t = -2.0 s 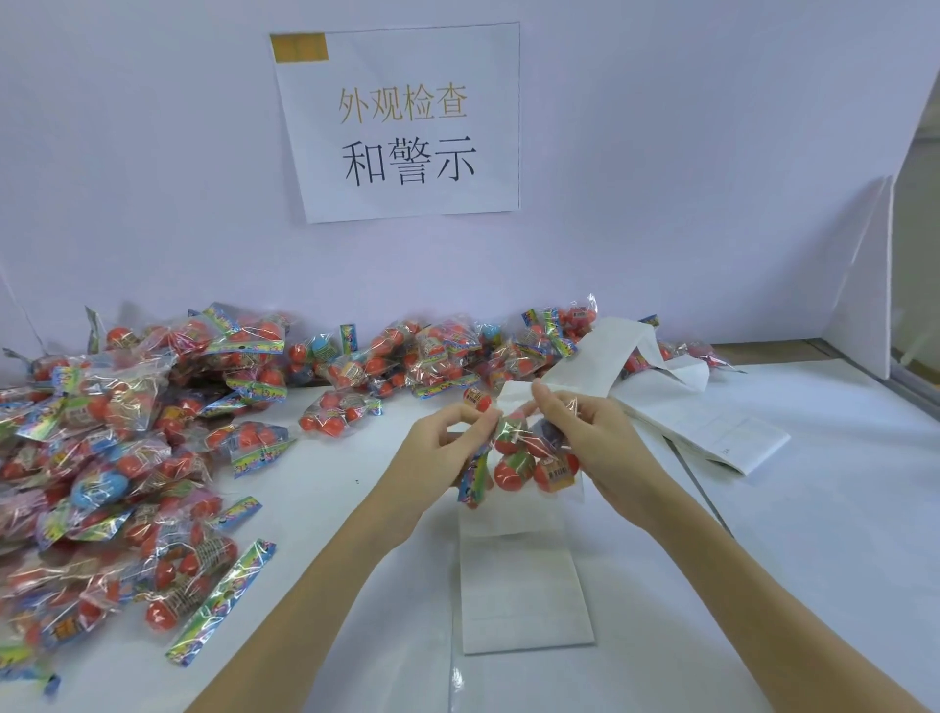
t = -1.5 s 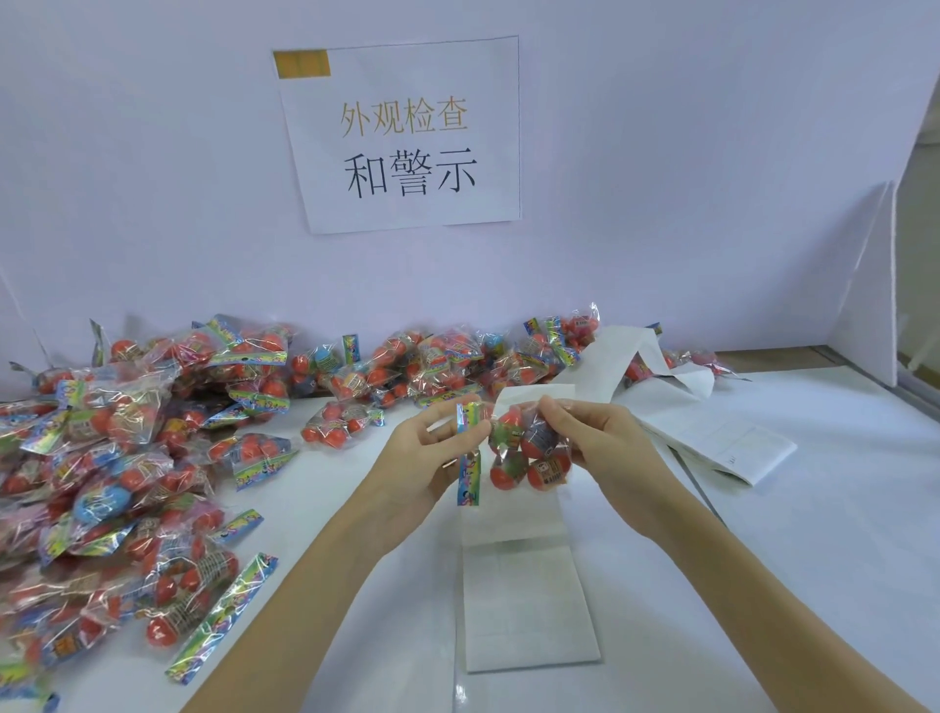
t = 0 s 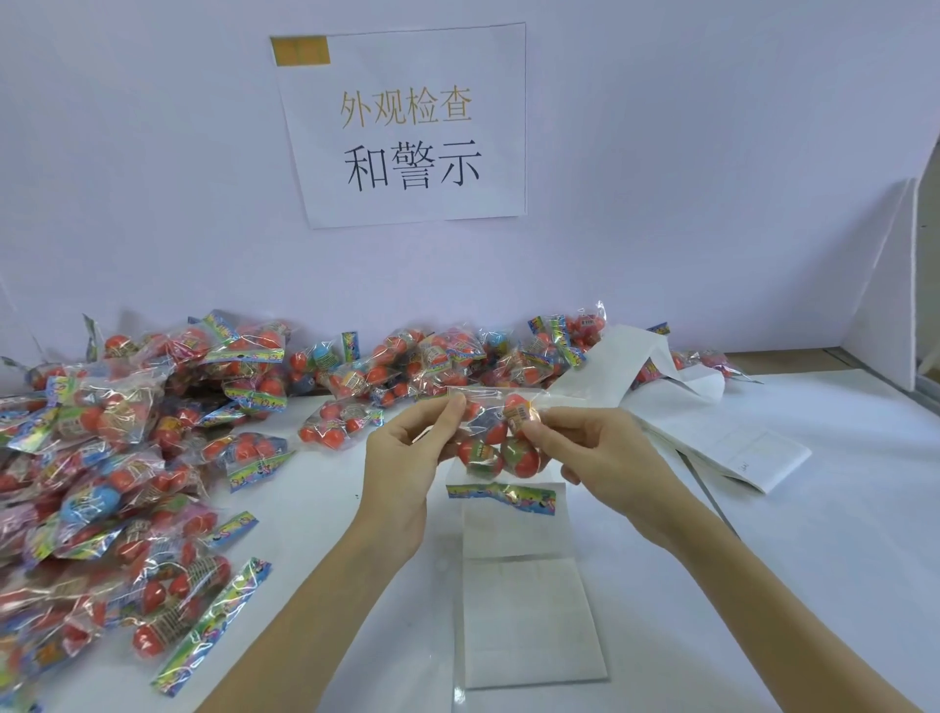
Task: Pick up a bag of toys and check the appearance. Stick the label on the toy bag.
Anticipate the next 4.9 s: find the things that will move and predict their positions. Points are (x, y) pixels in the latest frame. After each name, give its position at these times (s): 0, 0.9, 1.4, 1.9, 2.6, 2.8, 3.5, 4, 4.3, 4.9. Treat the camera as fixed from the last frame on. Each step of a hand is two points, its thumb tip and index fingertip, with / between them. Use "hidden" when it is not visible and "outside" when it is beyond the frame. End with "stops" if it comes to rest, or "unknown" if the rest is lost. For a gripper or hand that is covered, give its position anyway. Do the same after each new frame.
clear bag of red toy balls: (498, 444) (495, 404) (479, 426) (476, 401) (422, 436) (430, 449) (456, 457) (458, 456) (446, 452) (408, 382)
long white label backing strip: (526, 482) (526, 482) (526, 482) (526, 482) (522, 468) (520, 467) (515, 457) (512, 458) (502, 443) (497, 445)
left hand: (461, 403)/(471, 399) (483, 410)/(479, 399) (456, 401)/(471, 406) (444, 398)/(457, 393) (400, 388)/(417, 389) (427, 384)/(429, 383) (487, 432)/(485, 439) (475, 424)/(483, 435) (463, 406)/(471, 443) (403, 377)/(386, 362)
right hand: (525, 417)/(509, 428) (522, 433)/(515, 440) (531, 435)/(521, 443) (502, 446)/(505, 469) (524, 470)/(526, 450) (544, 437)/(539, 425) (526, 443)/(516, 422) (528, 450)/(513, 429) (532, 411)/(528, 403) (554, 403)/(535, 387)

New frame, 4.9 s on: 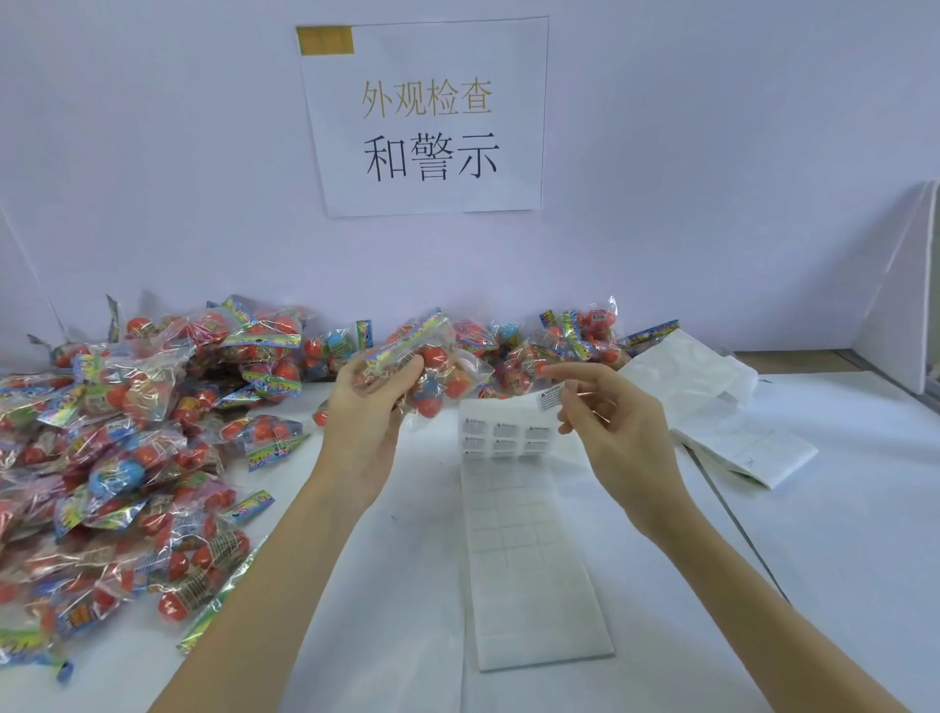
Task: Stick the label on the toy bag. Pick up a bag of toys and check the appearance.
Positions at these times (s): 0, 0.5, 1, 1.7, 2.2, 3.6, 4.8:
clear bag of red toy balls: (423, 369) (468, 382) (484, 388) (483, 389) (501, 383) hidden hidden
clear bag of red toy balls: (352, 409) (352, 409) (352, 409) (352, 409) (352, 409) (491, 412) (530, 435)
long white label backing strip: (511, 432) (529, 484) stops
small white warning label: (551, 397) (523, 405) (520, 415) (515, 421) (529, 420) hidden hidden
left hand: (419, 364)/(402, 349) (470, 387)/(434, 332) (506, 404)/(459, 337) (510, 417)/(455, 338) (518, 416)/(463, 345) (459, 384)/(483, 390) (492, 401)/(509, 395)
right hand: (566, 393)/(548, 377) (541, 396)/(543, 373) (533, 404)/(537, 384) (532, 413)/(548, 382) (547, 401)/(524, 408) (570, 380)/(547, 372) (561, 385)/(548, 401)

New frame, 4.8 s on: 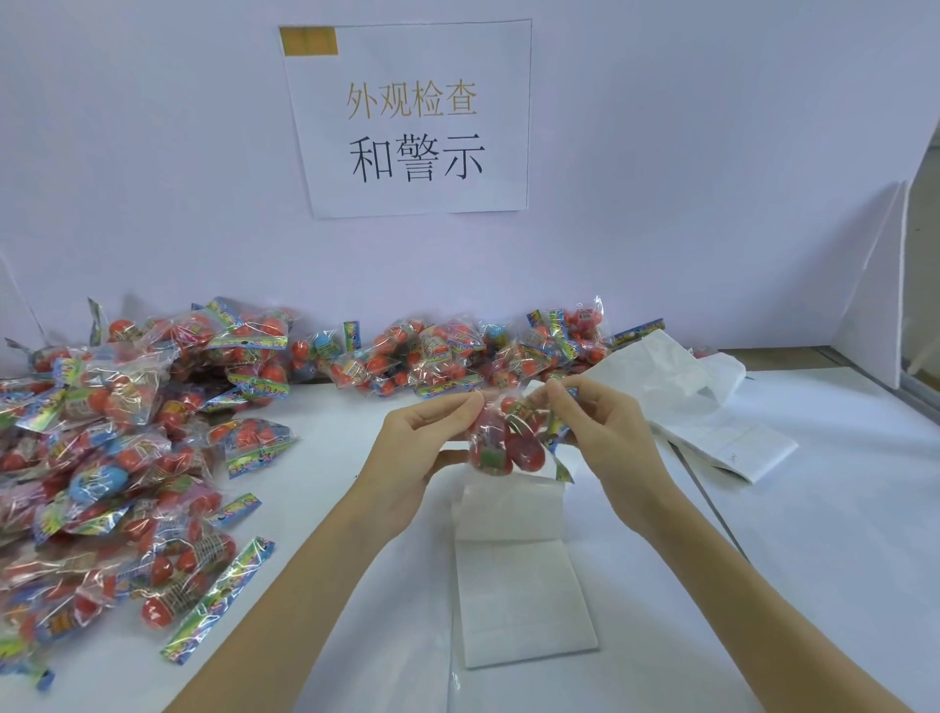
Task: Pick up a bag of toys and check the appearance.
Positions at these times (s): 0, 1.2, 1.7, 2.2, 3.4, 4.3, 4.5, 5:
clear bag of red toy balls: (514, 434) (498, 406) (505, 438) (511, 413) (499, 439) (497, 395) (509, 392) (453, 382)
long white label backing strip: (514, 490) (514, 490) (514, 490) (514, 490) (514, 490) (514, 490) (514, 490) (516, 465)
left hand: (478, 401)/(495, 394) (460, 396)/(477, 399) (465, 395)/(477, 397) (481, 400)/(483, 396) (472, 395)/(477, 406) (455, 391)/(454, 383) (487, 401)/(455, 360) (434, 404)/(467, 395)
right hand: (546, 384)/(534, 400) (528, 400)/(522, 401) (532, 400)/(510, 413) (551, 387)/(526, 378) (541, 390)/(519, 408) (524, 408)/(515, 400) (523, 411)/(518, 403) (517, 481)/(516, 440)

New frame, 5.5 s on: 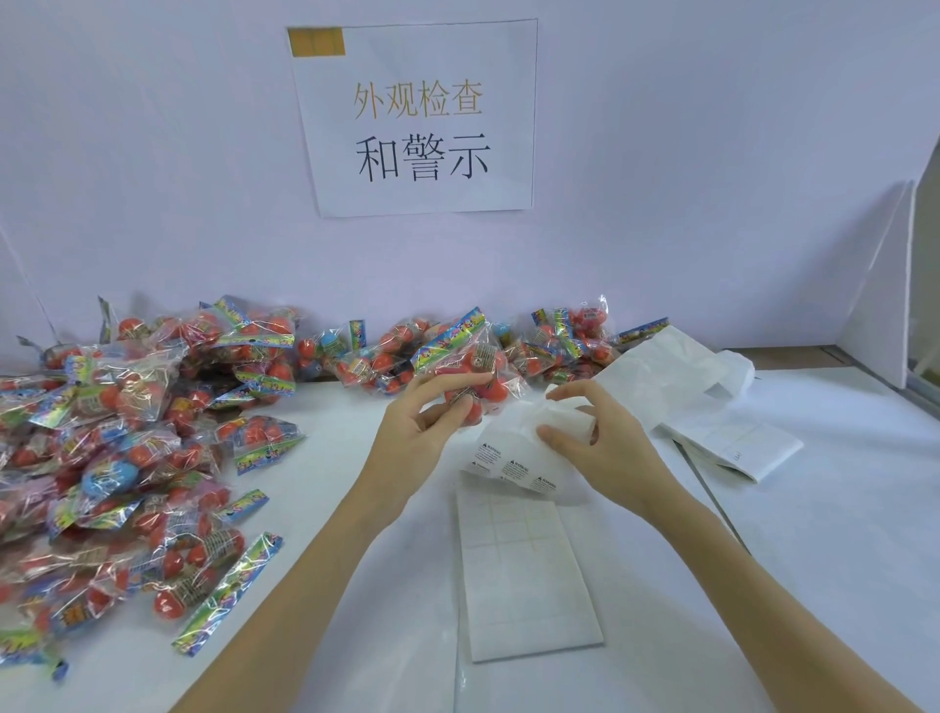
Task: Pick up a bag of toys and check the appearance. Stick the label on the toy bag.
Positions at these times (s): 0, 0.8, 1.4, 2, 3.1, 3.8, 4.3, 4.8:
clear bag of red toy balls: (464, 366) (456, 378) (485, 390) (487, 391) (511, 375) (498, 371) (486, 366) (496, 373)
long white label backing strip: (521, 451) (506, 435) (502, 443) (503, 445) (509, 470) stops
small white warning label: hidden hidden hidden hidden (585, 375) (545, 368) (512, 398) (514, 412)
left hand: (468, 401)/(486, 376) (480, 412)/(480, 417) (493, 433)/(486, 434) (490, 427)/(491, 438) (497, 408)/(471, 398) (478, 381)/(483, 382) (473, 385)/(482, 392) (479, 389)/(491, 392)
right hand: (541, 425)/(549, 397) (529, 429)/(524, 398) (532, 435)/(520, 432) (530, 436)/(518, 426) (548, 388)/(582, 365) (533, 397)/(546, 364) (529, 403)/(518, 389) (528, 411)/(541, 372)

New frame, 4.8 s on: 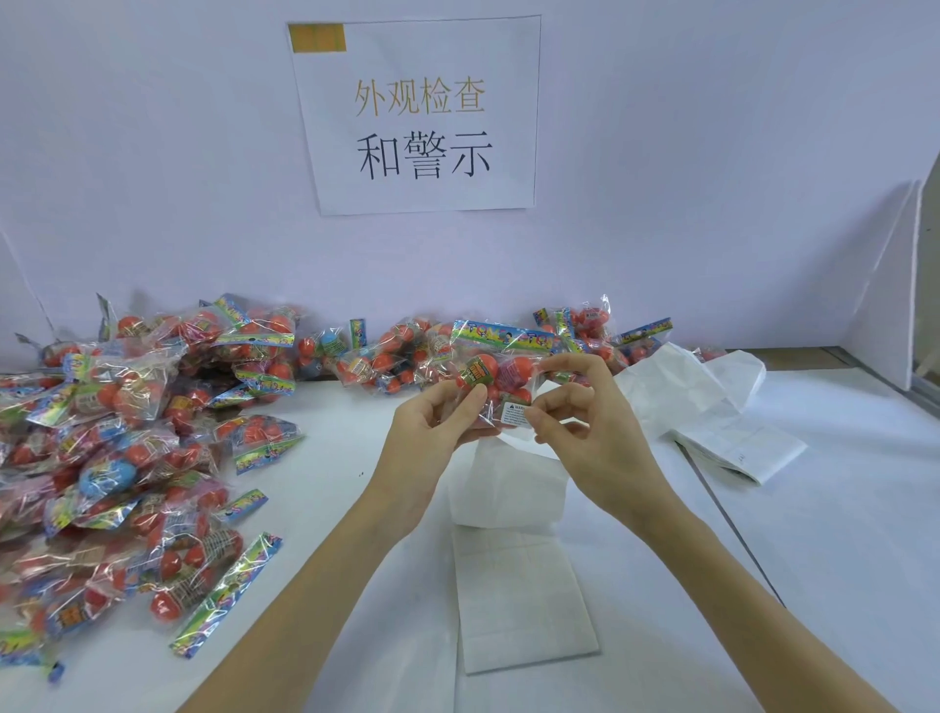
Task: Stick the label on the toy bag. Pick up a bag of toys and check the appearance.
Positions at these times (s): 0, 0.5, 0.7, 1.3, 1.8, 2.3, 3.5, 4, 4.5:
clear bag of red and blue toys: (258, 438) (258, 438) (258, 438) (258, 438) (258, 438) (258, 438) (376, 391) (501, 386) (496, 407)
left hand: (480, 389)/(493, 393) (505, 403)/(491, 409) (509, 414)/(493, 388) (507, 407)/(496, 389) (500, 391)/(482, 378) (466, 372)/(479, 421) (381, 392)/(386, 390) (455, 370)/(486, 370) (479, 373)/(477, 384)
right hand: (530, 412)/(544, 373) (526, 413)/(541, 372) (524, 414)/(537, 374) (522, 412)/(537, 420) (538, 391)/(508, 398) (524, 408)/(507, 421) (585, 373)/(548, 364) (546, 368)/(508, 373) (524, 405)/(506, 407)

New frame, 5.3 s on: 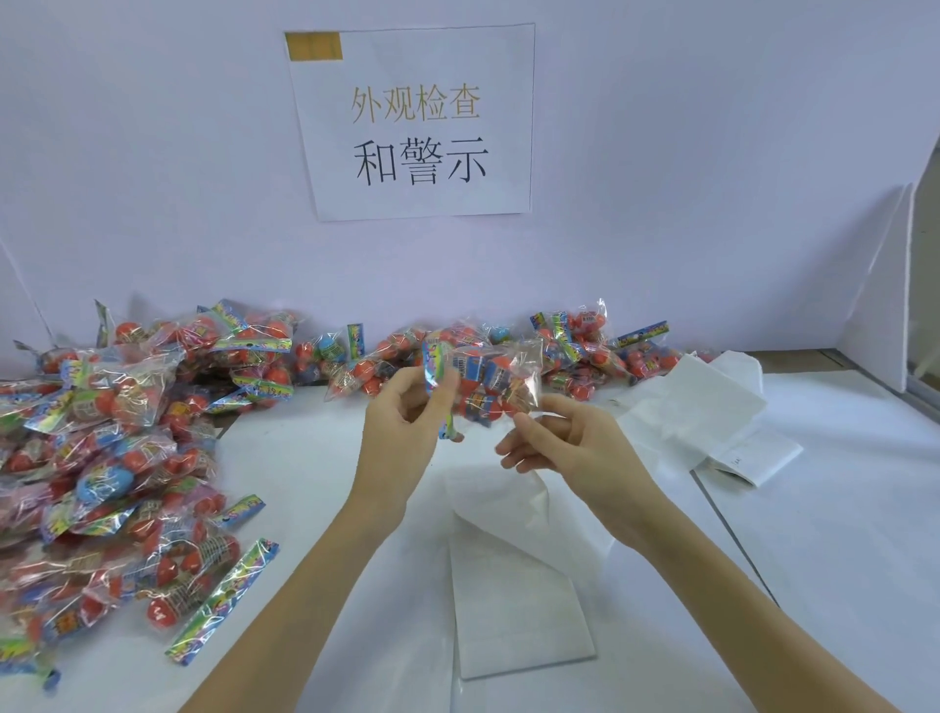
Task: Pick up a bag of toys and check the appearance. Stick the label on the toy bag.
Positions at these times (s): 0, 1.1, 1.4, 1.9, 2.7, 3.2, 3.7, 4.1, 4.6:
clear bag of red and blue toys: (482, 382) (503, 420) (491, 423) (471, 399) (491, 408) (481, 405) (457, 385) (463, 381) (470, 393)
long white label backing strip: (529, 507) (529, 507) (529, 507) (529, 507) (529, 507) (529, 507) (529, 507) (525, 477) (515, 442)
left hand: (453, 374)/(456, 386) (486, 411)/(482, 393) (456, 384)/(456, 398) (428, 368)/(429, 385) (468, 384)/(458, 365) (480, 392)/(460, 349) (465, 418)/(494, 422) (486, 429)/(500, 403) (501, 452)/(485, 446)
right hand: (519, 414)/(511, 418) (545, 392)/(521, 422) (551, 384)/(513, 397) (520, 422)/(513, 405) (532, 397)/(502, 424) (526, 424)/(503, 419) (512, 449)/(513, 396) (529, 467)/(533, 418) (536, 411)/(531, 386)

